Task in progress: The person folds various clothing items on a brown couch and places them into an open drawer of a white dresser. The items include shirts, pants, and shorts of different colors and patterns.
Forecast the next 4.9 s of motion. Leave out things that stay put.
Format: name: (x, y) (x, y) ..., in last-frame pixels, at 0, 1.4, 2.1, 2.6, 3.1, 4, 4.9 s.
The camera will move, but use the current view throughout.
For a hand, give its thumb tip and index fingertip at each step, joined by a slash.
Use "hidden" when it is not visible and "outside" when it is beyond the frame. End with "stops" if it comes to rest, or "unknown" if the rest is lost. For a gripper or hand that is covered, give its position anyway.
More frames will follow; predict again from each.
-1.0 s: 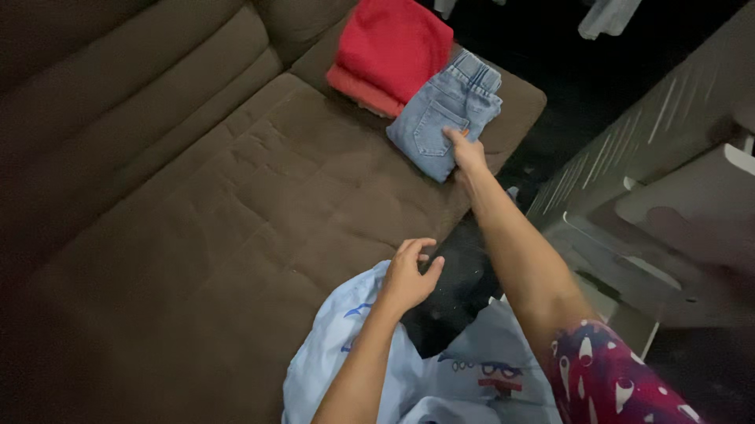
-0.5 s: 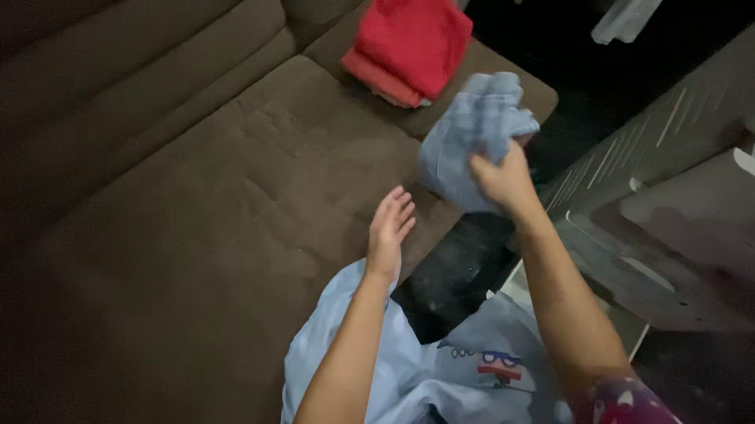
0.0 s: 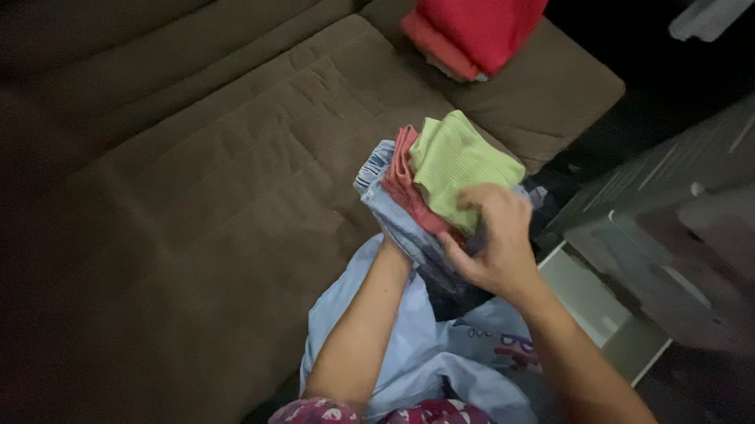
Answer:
folded stack of denim, pink and green clothes: (442, 188) (459, 239) (616, 298) (558, 309) (553, 297) (560, 276) (560, 276)
left hand: (460, 193)/(411, 146) (463, 196)/(491, 187) (608, 213)/(616, 256) (541, 300)/(531, 280) (543, 303)/(546, 283) outside (415, 156)/(435, 167)
right hand: (444, 237)/(460, 199) (493, 252)/(549, 207) (638, 308)/(628, 295) (578, 307)/(566, 307) (569, 289)/(562, 289) (598, 318)/(591, 318) (493, 210)/(483, 203)

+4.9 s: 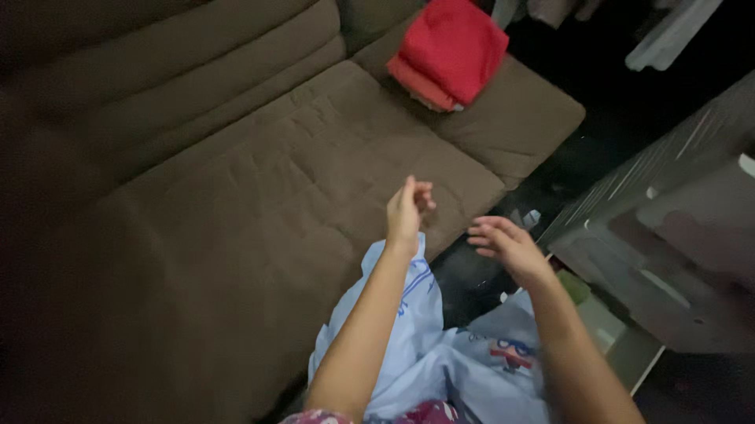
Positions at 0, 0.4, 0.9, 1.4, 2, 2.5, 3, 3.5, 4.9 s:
folded bright red garment: (454, 49) (454, 49) (454, 49) (452, 19) (494, 169) (471, 234) (500, 281) (607, 344) (583, 363)
left hand: (409, 180)/(429, 190) (408, 188)/(425, 185) (406, 179)/(425, 178) (404, 175)/(421, 176) (401, 178)/(446, 172) (423, 203)/(460, 197) (477, 225)/(514, 236) (572, 299)/(571, 297) (533, 336)/(523, 340)
right hand: (487, 227)/(477, 222) (454, 149)/(456, 145) (432, 89)/(451, 48) (474, 42)/(479, 22) (519, 147)/(506, 144) (463, 292)/(470, 243) (524, 297)/(513, 283) (637, 368)/(624, 362) (591, 367)/(580, 361)

